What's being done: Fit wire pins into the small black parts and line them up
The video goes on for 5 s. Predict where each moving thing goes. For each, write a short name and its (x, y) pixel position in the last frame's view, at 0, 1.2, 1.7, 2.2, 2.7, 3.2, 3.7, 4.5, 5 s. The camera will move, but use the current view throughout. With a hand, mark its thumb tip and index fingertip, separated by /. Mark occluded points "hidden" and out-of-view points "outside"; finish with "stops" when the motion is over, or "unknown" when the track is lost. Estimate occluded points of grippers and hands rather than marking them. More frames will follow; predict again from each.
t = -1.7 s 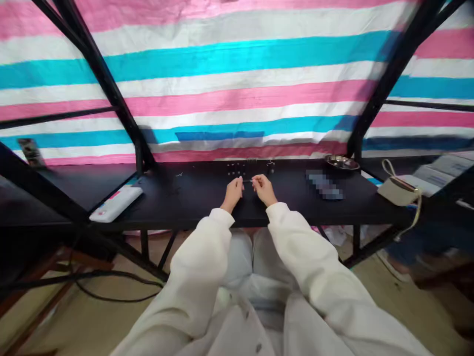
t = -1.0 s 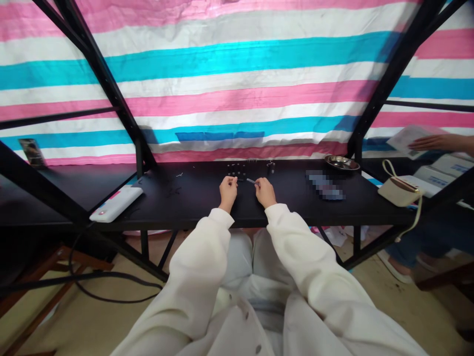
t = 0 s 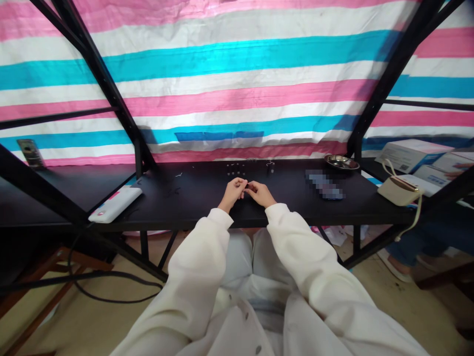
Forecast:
small black part with wire pin: (246, 187) (270, 170) stops
right hand: (246, 190)/(247, 189) (268, 173)/(269, 172) (270, 174)/(271, 174) (269, 174)/(270, 173) (270, 175)/(272, 174) (271, 175)/(276, 175) (241, 184)/(241, 177) (243, 184)/(244, 178) (251, 175)/(253, 180)

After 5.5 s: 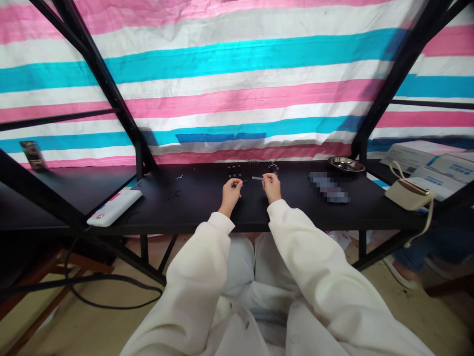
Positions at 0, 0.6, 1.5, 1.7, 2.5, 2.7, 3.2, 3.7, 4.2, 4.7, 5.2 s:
small black part with wire pin: (257, 178) (247, 183) (269, 176) (272, 175) (276, 176) stops
left hand: (244, 181)/(242, 183) (247, 182)/(244, 185) (237, 180)/(239, 184) (237, 181)/(239, 185) (239, 182)/(239, 186) (239, 182)/(240, 186) (232, 181)/(234, 184) (231, 182)/(233, 185) (233, 182)/(235, 185) (248, 185)/(244, 184) (247, 184)/(245, 182)
right hand: (262, 173)/(262, 177) (247, 187)/(247, 187) (267, 179)/(268, 179) (269, 177)/(270, 178) unknown

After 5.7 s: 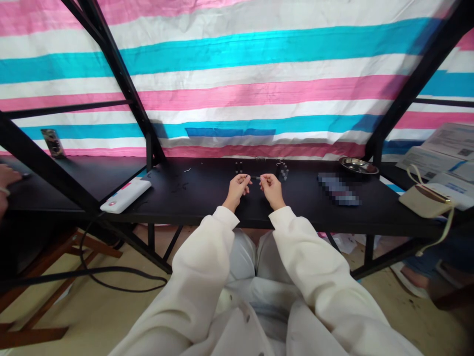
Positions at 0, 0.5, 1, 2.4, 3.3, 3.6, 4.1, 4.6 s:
small black part with wire pin: (256, 178) (251, 184) (253, 180) (282, 177) stops
left hand: (251, 176)/(249, 178) (247, 175)/(243, 178) (254, 177)/(252, 182) (251, 177)/(247, 182) (252, 178)/(248, 182) (251, 178)/(248, 182) (251, 178)/(248, 182) (238, 175)/(238, 179)
right hand: (261, 177)/(261, 178) (255, 188)/(254, 188) (255, 183)/(255, 183) (280, 179)/(281, 182) (279, 181)/(280, 181) (281, 182)/(284, 184) (281, 183)/(284, 183) (273, 183)/(275, 185)

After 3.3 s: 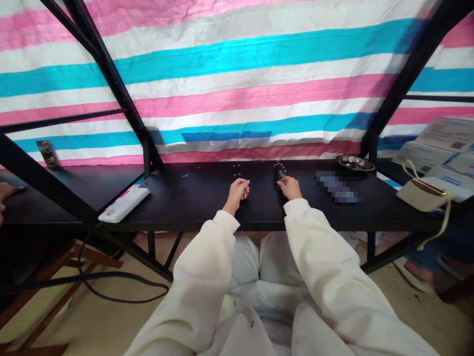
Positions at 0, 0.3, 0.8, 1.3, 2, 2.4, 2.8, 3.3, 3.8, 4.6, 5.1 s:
small black part with wire pin: hidden hidden hidden hidden hidden (239, 176) (244, 178) (253, 182) stops
left hand: (250, 180)/(246, 184) (250, 181)/(247, 185) (250, 180)/(246, 184) (236, 178)/(236, 182) (225, 179)/(228, 182) (226, 179)/(229, 183) (242, 178)/(237, 176) (253, 181)/(251, 178) (250, 178)/(248, 180) (248, 178)/(249, 188) (251, 179)/(249, 182)
right hand: (278, 182)/(279, 182) (279, 183)/(283, 185) (279, 184)/(283, 184) (272, 184)/(274, 187) (240, 178)/(242, 175) (238, 176)/(241, 174) (246, 181)/(244, 180) (258, 185)/(254, 184) (260, 180)/(258, 185) (260, 178)/(261, 188) (260, 179)/(261, 187)

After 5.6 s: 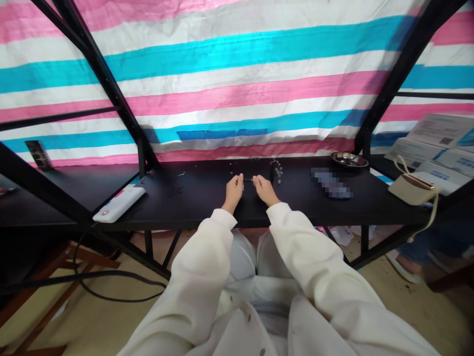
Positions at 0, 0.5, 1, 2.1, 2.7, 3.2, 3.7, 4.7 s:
small black part with wire pin: (248, 180) (246, 179) (247, 181) (275, 180) (278, 184) stops
small black part with wire pin: hidden hidden hidden hidden hidden hidden (234, 168) (251, 184)
left hand: (243, 175)/(242, 187) (241, 174)/(239, 184) (247, 176)/(243, 183) (243, 180)/(241, 182) (228, 180)/(227, 177) (233, 174)/(228, 160) (235, 170)/(237, 168) (253, 181)/(249, 181)
right hand: (254, 177)/(255, 186) (251, 182)/(249, 180) (249, 183)/(248, 184) (272, 183)/(273, 184) (277, 185)/(280, 185) (279, 188)/(282, 186) (280, 185)/(281, 186) (256, 189)/(254, 189)

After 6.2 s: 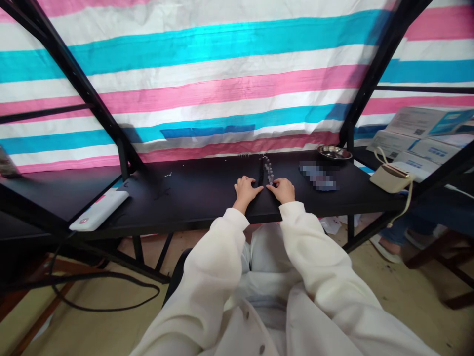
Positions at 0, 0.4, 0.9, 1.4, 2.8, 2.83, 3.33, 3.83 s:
left hand: (263, 187)/(256, 183) (261, 183)/(258, 183) (259, 177)/(258, 178) (261, 183)/(260, 182) (214, 174)/(212, 174) (209, 174)/(207, 174) (203, 177)/(201, 177) (205, 177)/(201, 177)
right hand: (268, 186)/(273, 183) (269, 185)/(271, 185) (263, 188)/(263, 189) (263, 187)/(263, 189) (259, 189)/(258, 187) stops

